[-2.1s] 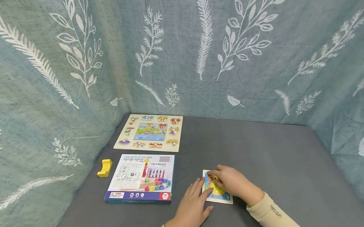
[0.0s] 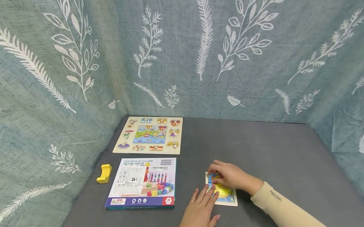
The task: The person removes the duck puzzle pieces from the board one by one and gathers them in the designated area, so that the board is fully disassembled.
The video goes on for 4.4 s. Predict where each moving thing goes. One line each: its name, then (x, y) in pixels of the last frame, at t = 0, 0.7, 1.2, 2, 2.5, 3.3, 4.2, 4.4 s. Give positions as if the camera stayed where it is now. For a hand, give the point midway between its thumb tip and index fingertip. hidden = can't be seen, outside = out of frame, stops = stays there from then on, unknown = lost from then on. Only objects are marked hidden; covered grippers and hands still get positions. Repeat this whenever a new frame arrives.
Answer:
blue corner puzzle piece with orange beak: (213, 177) (223, 161) (241, 143) stops
right hand: (202, 177) (213, 159) (231, 141) (235, 140) (225, 138) (207, 174) (206, 179) (206, 179)

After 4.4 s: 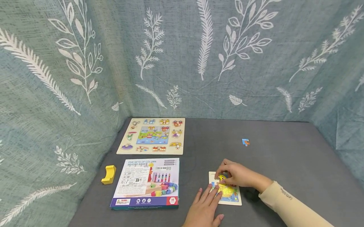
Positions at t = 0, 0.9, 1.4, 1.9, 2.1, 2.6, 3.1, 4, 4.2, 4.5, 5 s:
yellow and blue duck head puzzle piece: (222, 178) (249, 140) (259, 140) stops
right hand: (210, 178) (238, 141) (248, 141) (247, 142) (247, 141) (221, 156) (214, 179) stops

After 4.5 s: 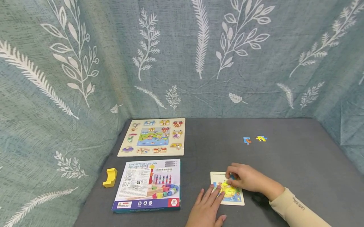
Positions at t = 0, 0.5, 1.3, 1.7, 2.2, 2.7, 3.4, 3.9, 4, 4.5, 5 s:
blue corner puzzle piece with green and pink: (233, 177) (233, 178) (235, 179) (236, 178) (255, 147) (275, 134) stops
right hand: (218, 179) (219, 179) (220, 182) (221, 181) (241, 150) (261, 133) (258, 131) (210, 176) (207, 181) (208, 184) (210, 184)

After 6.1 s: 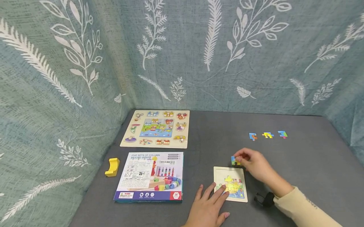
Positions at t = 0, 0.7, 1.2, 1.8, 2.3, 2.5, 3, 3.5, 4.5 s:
blue and yellow duck chest puzzle piece: (236, 161) (253, 147) stops
yellow duck body puzzle piece: (230, 183) (230, 183) (230, 183) (230, 183) (230, 183) (229, 183) (229, 181) (229, 180) (269, 147)
right hand: (226, 157) (244, 144) (245, 145) (213, 177) (215, 180) (215, 180) (217, 180) (216, 176) (259, 144)

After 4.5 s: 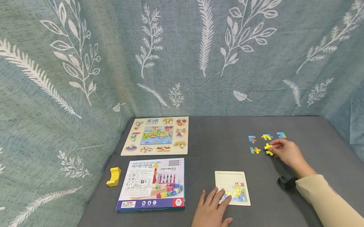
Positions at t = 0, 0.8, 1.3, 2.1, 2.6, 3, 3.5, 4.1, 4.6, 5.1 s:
pink and yellow duck tail puzzle piece: (239, 187) (239, 187) (239, 187) (240, 190) (239, 187) (248, 176) (267, 164) (286, 152) stops
right hand: (259, 146) (260, 148) (233, 165) (225, 190) (226, 186) (238, 172) unknown

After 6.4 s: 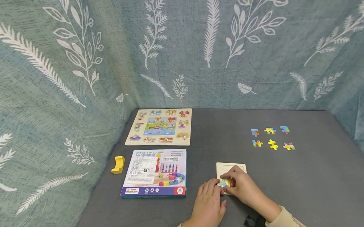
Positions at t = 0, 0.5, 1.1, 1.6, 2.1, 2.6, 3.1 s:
blue and green water corner puzzle piece: (225, 183) (224, 183) (227, 181) (251, 156) (259, 157) stops
right hand: (214, 181) (214, 182) (217, 177) (238, 155) (248, 154) (241, 157) (218, 183)

